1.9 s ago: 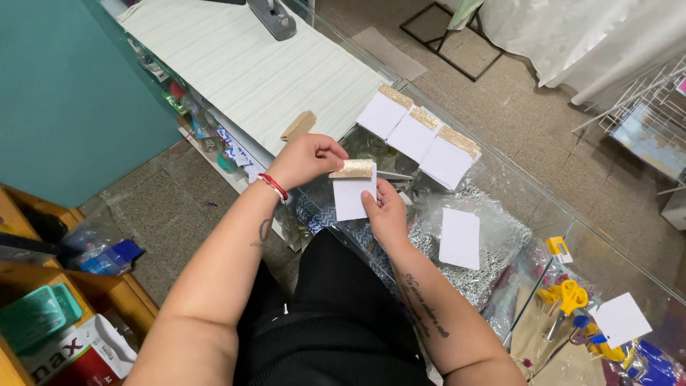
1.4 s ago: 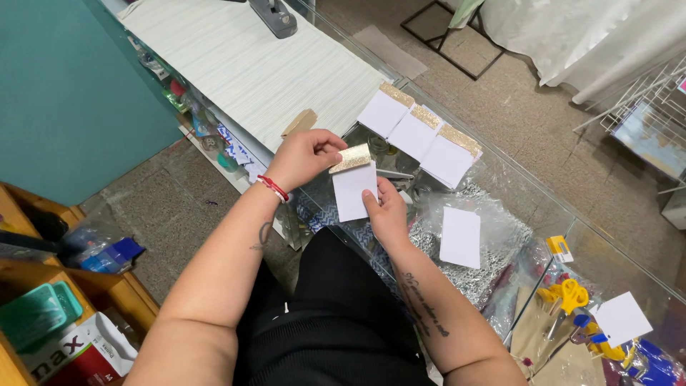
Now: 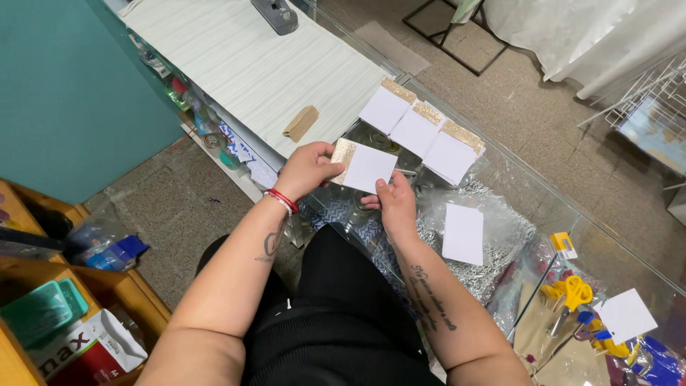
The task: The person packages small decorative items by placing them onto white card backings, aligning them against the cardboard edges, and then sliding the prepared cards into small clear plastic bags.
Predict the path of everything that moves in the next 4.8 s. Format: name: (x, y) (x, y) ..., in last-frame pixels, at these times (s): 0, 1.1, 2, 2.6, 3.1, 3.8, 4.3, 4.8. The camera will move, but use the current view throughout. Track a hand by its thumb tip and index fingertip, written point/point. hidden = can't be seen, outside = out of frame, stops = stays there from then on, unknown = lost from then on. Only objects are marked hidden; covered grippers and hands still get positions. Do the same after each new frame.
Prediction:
white paper card stack: (368, 168) (391, 185) (369, 163) (328, 137) (312, 120) (345, 120) (356, 128) (348, 134)
folded gold glitter strip: (342, 161) (362, 187) (360, 189) (336, 166) (327, 146) (361, 150) (371, 157) (364, 163)
black and silver hand stapler: (398, 175) (398, 175) (398, 175) (374, 182) (361, 173) (367, 181) (378, 181) (373, 188)
left hand: (342, 168)/(341, 155) (370, 184)/(370, 183) (351, 189)/(351, 189) (324, 168)/(325, 165) (314, 152)/(315, 152) (347, 154)/(347, 155) (355, 162)/(356, 163) (356, 168)/(353, 166)
right hand: (381, 179)/(379, 170) (345, 207)/(366, 164) (376, 182)/(375, 186) (371, 194)/(393, 170) (360, 191)/(376, 170) (357, 194)/(371, 178) (362, 185)/(372, 192) (357, 186)/(366, 195)

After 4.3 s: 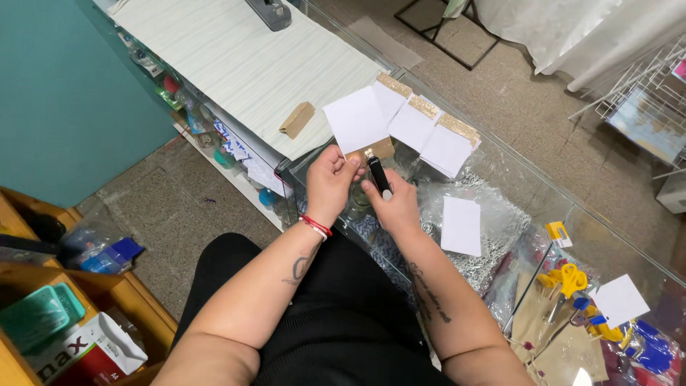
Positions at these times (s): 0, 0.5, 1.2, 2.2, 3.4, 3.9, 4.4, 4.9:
white paper card stack: (357, 122) (349, 129) (329, 129) (363, 150) (409, 124) (414, 128) stops
folded gold glitter strip: (372, 151) (365, 157) (340, 158) hidden (424, 107) stops
black and silver hand stapler: (378, 176) (373, 182) (366, 179) (364, 182) (387, 178) stops
left hand: (356, 157)/(356, 158) (357, 163)/(353, 161) (332, 160)/(326, 157) (335, 162)/(345, 155) (336, 174)/(341, 170) (336, 174)/(341, 171) (340, 176)/(345, 174) (345, 184)/(351, 182)
right hand: (362, 180)/(372, 186) (358, 181)/(367, 190) (360, 193)/(382, 179) (356, 197)/(381, 168) (411, 138)/(417, 126) (459, 202)/(455, 199) (463, 224)/(468, 202) (463, 227)/(467, 210)

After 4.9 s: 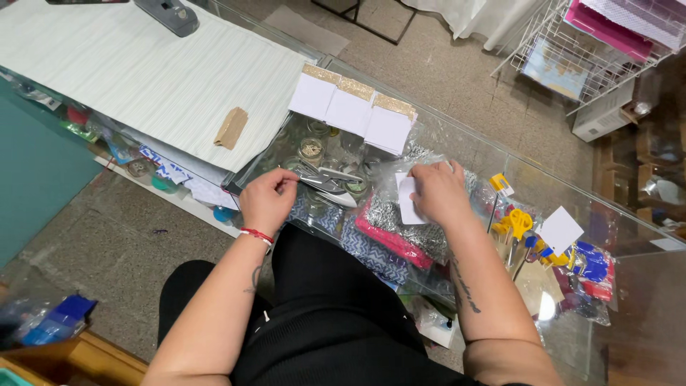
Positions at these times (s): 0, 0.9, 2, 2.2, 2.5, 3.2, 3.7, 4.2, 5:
white paper card stack: (411, 198) (319, 186) (307, 181) (310, 180) (308, 184) (307, 186) (309, 194) (309, 200) (309, 151)
folded gold glitter strip: hidden hidden hidden hidden (230, 129) (258, 129) (300, 167) (303, 172) (290, 178)
left hand: (291, 184)/(297, 181) (316, 188)/(317, 181) (302, 185)/(298, 171) (285, 181)/(287, 166) (229, 146)/(218, 132) (246, 139)/(240, 126) (284, 174)/(290, 162) (295, 180)/(294, 174) (295, 177)/(290, 172)
right hand: (414, 199)/(414, 182) (330, 177)/(318, 157) (320, 181)/(314, 180) (322, 180)/(317, 181) (321, 182)/(315, 181) (322, 181)/(314, 177) (321, 181)/(312, 176) (318, 183)/(311, 179) (314, 183)/(312, 179)

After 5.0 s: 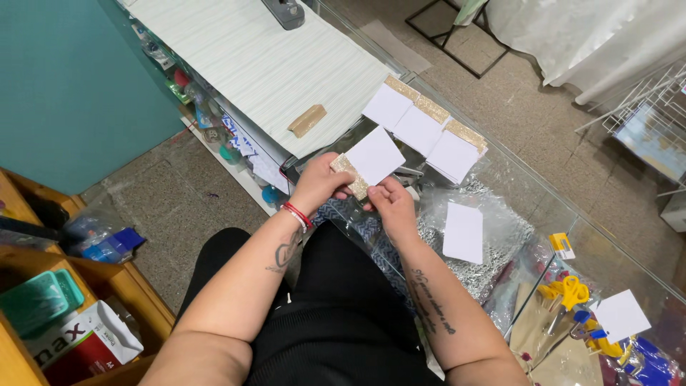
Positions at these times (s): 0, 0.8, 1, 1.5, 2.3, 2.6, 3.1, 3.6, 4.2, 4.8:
black and silver hand stapler: (405, 175) (405, 175) (405, 175) (365, 176) (360, 183) (369, 179) (368, 184) (363, 186) (358, 186) (393, 180)
white paper card stack: (374, 157) (353, 145) (336, 132) (320, 124) (346, 126) (358, 132) (355, 135) (350, 133) (325, 128) (359, 170)
folded gold glitter strip: (349, 177) (351, 174) (339, 162) (331, 153) (358, 156) (370, 161) (367, 164) (362, 164) (326, 159) (336, 170)
left hand: (355, 177)/(351, 172) (339, 170)/(336, 171) (331, 160)/(327, 159) (322, 153)/(321, 151) (347, 155)/(344, 154) (359, 163)/(354, 163) (360, 163)/(356, 160) (353, 164)/(350, 163) (325, 157)/(317, 153) (329, 169)/(339, 166)
right hand: (370, 188)/(368, 184) (378, 188)/(398, 159) (366, 188)/(390, 159) (366, 185)/(390, 161) (358, 189)/(372, 174) (367, 185)/(370, 188) (368, 186)/(371, 191) (361, 192)/(376, 186) (356, 198)/(381, 180) (364, 189)/(391, 152)

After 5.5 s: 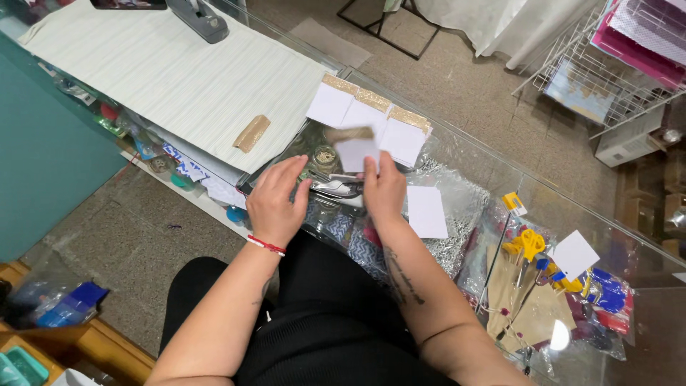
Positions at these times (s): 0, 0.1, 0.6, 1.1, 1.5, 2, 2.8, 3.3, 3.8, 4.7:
white paper card stack: (357, 152) (391, 137) (399, 139) stops
folded gold glitter strip: (349, 134) (398, 110) (406, 114) stops
white paper card stack: hidden hidden hidden (425, 210) (427, 210) (360, 214) (341, 192) stops
left hand: (307, 176)/(307, 160) (307, 180)/(310, 166) (331, 205)/(338, 200) (338, 209)/(342, 205) (337, 208)/(342, 204) (368, 219)/(374, 200) (350, 190)/(346, 194) stops
right hand: (369, 157)/(365, 160) (396, 148)/(393, 148) (405, 143)/(428, 131) (427, 215)/(425, 186) (429, 214)/(433, 192) (372, 209)/(366, 203) (421, 228)/(427, 194) (422, 228)/(426, 189) (423, 228)/(431, 191) (424, 227)/(432, 187)

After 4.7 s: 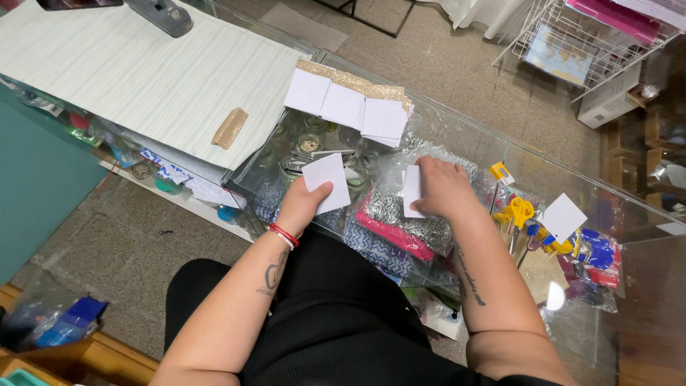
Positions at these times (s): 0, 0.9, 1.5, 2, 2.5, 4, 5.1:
white paper card stack: (326, 183) (327, 182) (306, 175) (301, 174) (300, 176) (311, 184) (305, 196)
folded gold glitter strip: hidden hidden hidden hidden hidden (305, 149) (299, 168)
left hand: (337, 180)/(332, 183) (326, 185)/(323, 172) (299, 182)/(306, 171) (300, 181)/(293, 164) (299, 183)/(303, 169) (294, 164)/(296, 146) (301, 176)/(297, 172)
right hand: (414, 208)/(418, 167) (370, 172)/(366, 168) (313, 189)/(324, 148) (317, 182)/(317, 155) (316, 186)/(306, 154) (318, 174)/(320, 156) (311, 183)/(318, 164)

